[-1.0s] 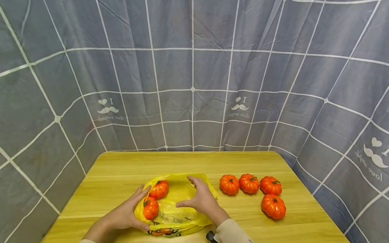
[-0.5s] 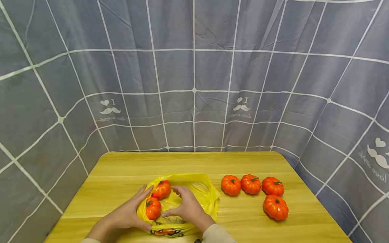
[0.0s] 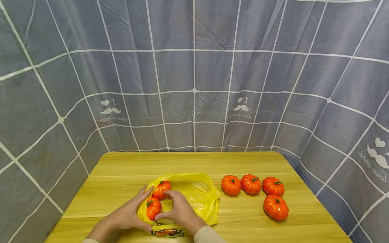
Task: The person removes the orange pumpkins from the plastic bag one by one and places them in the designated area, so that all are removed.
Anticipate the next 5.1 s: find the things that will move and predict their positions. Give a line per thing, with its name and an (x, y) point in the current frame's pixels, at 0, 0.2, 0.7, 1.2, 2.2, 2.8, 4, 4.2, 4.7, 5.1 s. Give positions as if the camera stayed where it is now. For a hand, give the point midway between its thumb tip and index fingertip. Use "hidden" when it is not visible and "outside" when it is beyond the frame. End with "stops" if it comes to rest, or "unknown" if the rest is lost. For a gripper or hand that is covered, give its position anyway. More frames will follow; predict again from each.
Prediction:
small orange pumpkin: (154, 209) (154, 209) (155, 209) (155, 209) (196, 198) (231, 198) (255, 206) stops
right hand: (155, 206) (155, 206) (151, 209) (150, 211) (197, 199) (232, 199) (255, 208) (256, 208) (249, 196) (222, 189)

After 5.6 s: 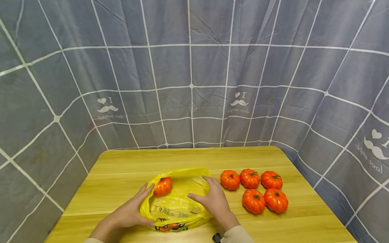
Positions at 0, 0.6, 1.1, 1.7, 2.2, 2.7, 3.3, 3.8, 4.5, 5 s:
small orange pumpkin: (163, 187) (163, 187) (163, 187) (164, 186) (166, 186) (167, 186) (168, 187) (172, 188) (198, 184) (218, 189)
right hand: (194, 186) (176, 189) (169, 188) (165, 187) (164, 188) (163, 187) (164, 189) (172, 190) (197, 186) (219, 192)

